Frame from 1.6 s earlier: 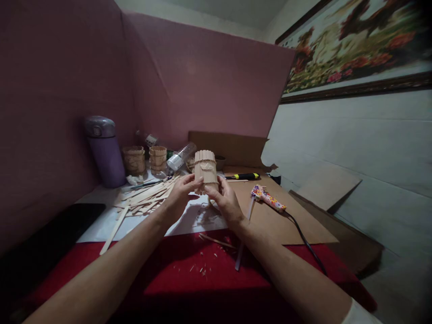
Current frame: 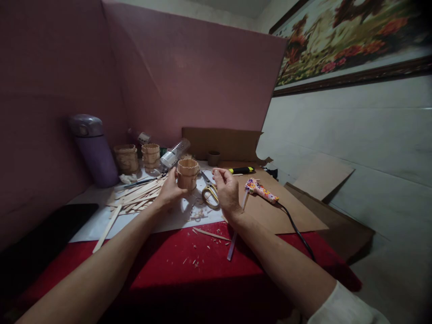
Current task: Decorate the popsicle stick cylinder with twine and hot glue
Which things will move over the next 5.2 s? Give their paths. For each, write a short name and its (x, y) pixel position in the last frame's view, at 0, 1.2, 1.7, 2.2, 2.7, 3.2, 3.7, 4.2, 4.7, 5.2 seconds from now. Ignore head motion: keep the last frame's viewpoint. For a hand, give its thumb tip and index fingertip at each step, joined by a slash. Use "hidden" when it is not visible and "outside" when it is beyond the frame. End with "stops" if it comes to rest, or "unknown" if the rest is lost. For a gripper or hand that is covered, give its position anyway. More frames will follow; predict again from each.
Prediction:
short popsicle stick piece: hidden hidden hidden hidden hidden hidden hidden (196, 184) (198, 171) (200, 174)
right hand: (216, 170)/(212, 171) (203, 181)/(198, 180) (192, 195)/(187, 187) (200, 187)/(193, 184) (213, 173)/(216, 181) (228, 161)/(223, 175) (215, 194)/(219, 190) (217, 195)/(218, 190) (204, 176)/(201, 179) (201, 174)/(200, 184)

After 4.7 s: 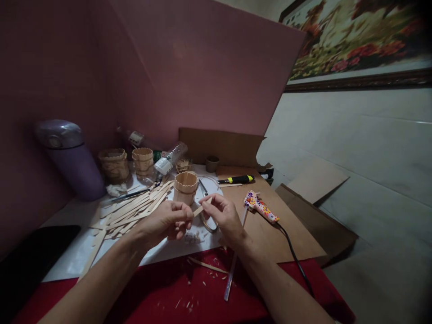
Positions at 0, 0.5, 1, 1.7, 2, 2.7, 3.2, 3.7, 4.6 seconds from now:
popsicle stick cylinder with twine bands: (186, 188) (186, 188) (186, 188) (186, 188) (185, 189) (192, 196) (190, 200) (196, 208) (197, 213)
short popsicle stick piece: (198, 211) (201, 216) (204, 219) (194, 239) (188, 251) stops
left hand: (197, 214)/(188, 222) (202, 218)/(203, 229) (208, 224)/(205, 235) (182, 194)/(172, 195) (192, 196)/(179, 174) (191, 196)/(194, 188) (195, 199)/(194, 190) (198, 203)/(196, 194) (198, 202)/(198, 199)
right hand: (203, 204)/(200, 204) (200, 204)/(198, 213) (211, 192)/(207, 204) (193, 217)/(197, 217) (197, 211)/(196, 213) (193, 211)/(206, 194) (207, 206)/(203, 203) (216, 200)/(212, 202) (230, 195)/(226, 200)

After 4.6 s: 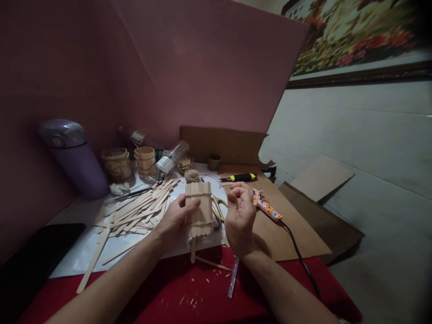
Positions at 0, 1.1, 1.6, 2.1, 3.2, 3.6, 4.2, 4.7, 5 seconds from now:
popsicle stick cylinder with twine bands: (199, 210) (194, 191) (194, 193) (189, 198) (189, 211) (186, 212) (186, 209) stops
left hand: (200, 199)/(200, 196) (184, 187)/(187, 181) (163, 176)/(180, 176) (174, 184)/(183, 177) (188, 189)/(188, 189) (188, 190)/(189, 190) (197, 199)/(183, 188) (186, 188)/(188, 188) (183, 186)/(187, 186)
right hand: (232, 192)/(229, 197) (194, 212)/(208, 190) (215, 193)/(193, 197) (212, 194)/(186, 207) (212, 200)/(209, 202) (200, 215)/(195, 213) (199, 216)/(197, 218) (216, 196)/(219, 203) (219, 198)/(220, 205)

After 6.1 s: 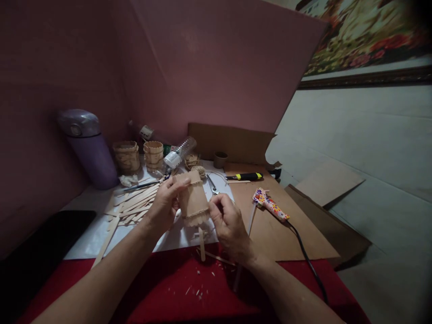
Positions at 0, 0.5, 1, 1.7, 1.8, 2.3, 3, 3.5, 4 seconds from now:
popsicle stick cylinder with twine bands: (193, 199) (167, 173) (196, 180) stops
gold-handled scissors: (215, 191) (215, 191) (215, 191) (215, 191) (215, 191) (215, 191) (215, 194) (220, 194) (232, 190)
short popsicle stick piece: (202, 245) (202, 245) (207, 231) (214, 214) (214, 213) (213, 208) (205, 195) (203, 194) (198, 188)
left hand: (192, 180)/(190, 179) (174, 167)/(154, 157) (203, 181)/(190, 166) (212, 196)/(211, 207) (216, 197)/(213, 209) (219, 203)/(211, 215) (209, 195)/(206, 204) (207, 194)/(206, 201) (201, 189)/(201, 195)
right hand: (212, 203)/(211, 210) (225, 196)/(221, 202) (190, 236)/(200, 229) (215, 196)/(213, 198) (216, 196)/(214, 197) (216, 193)/(216, 197) (220, 210)/(221, 204) (221, 202)/(225, 195) (214, 193)/(220, 186)

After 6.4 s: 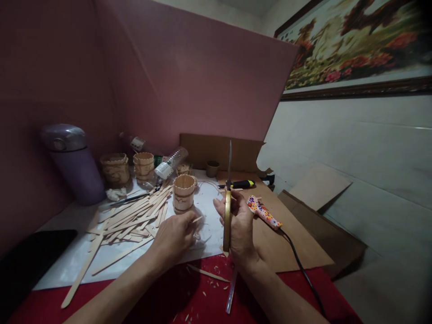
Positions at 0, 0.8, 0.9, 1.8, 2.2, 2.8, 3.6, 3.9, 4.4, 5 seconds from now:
popsicle stick cylinder with twine bands: (184, 193) (184, 193) (184, 193) (184, 193) (184, 193) (184, 193) (184, 193) (188, 187) (184, 184) (184, 184)
gold-handled scissors: (228, 193) (228, 194) (228, 194) (228, 195) (227, 196) (207, 206) (226, 199) (223, 199) (198, 212) (193, 215)
short popsicle stick piece: (197, 220) (171, 202) (170, 200) (166, 198) (138, 185) (181, 193) (184, 185) (184, 177) (177, 184) (178, 187)
left hand: (197, 224)/(194, 233) (181, 211)/(174, 216) (181, 210)/(171, 214) (181, 208)/(164, 212) (146, 186)/(138, 195) (187, 196)/(194, 198) (187, 188)/(183, 200) (191, 183)/(188, 190) (184, 190)/(182, 196) (181, 190)/(180, 204)
right hand: (216, 198)/(225, 195) (215, 198)/(224, 194) (215, 198)/(224, 193) (215, 199)/(224, 192) (215, 200)/(223, 192) (200, 212)/(197, 205) (223, 195)/(217, 198) (219, 196)/(214, 200) (189, 221)/(190, 216) (188, 225)/(187, 221)

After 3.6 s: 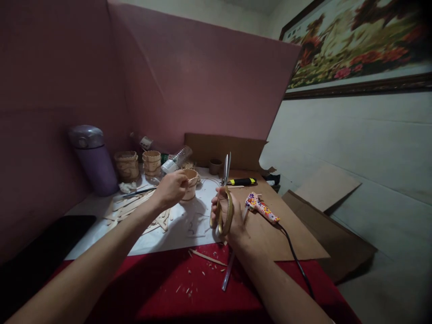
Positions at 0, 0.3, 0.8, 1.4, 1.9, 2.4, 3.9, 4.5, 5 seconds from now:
gold-handled scissors: (225, 192) (222, 192) (199, 203) (194, 204) (192, 205) (193, 205) (193, 206) stops
left hand: (190, 182)/(186, 192) (194, 178)/(191, 184) (186, 182)/(185, 189) (184, 182)/(183, 195) (183, 185)/(180, 197) (183, 186)/(178, 199) (185, 186)/(181, 199) (184, 187)/(177, 199) (184, 186)/(176, 199)
right hand: (221, 188)/(217, 192) (218, 188)/(214, 194) (191, 210)/(192, 206) (189, 211)/(190, 210) (192, 212)/(188, 211) (196, 213)/(187, 211) (186, 216)/(187, 214) (181, 218)/(188, 218) (182, 220)/(187, 215)

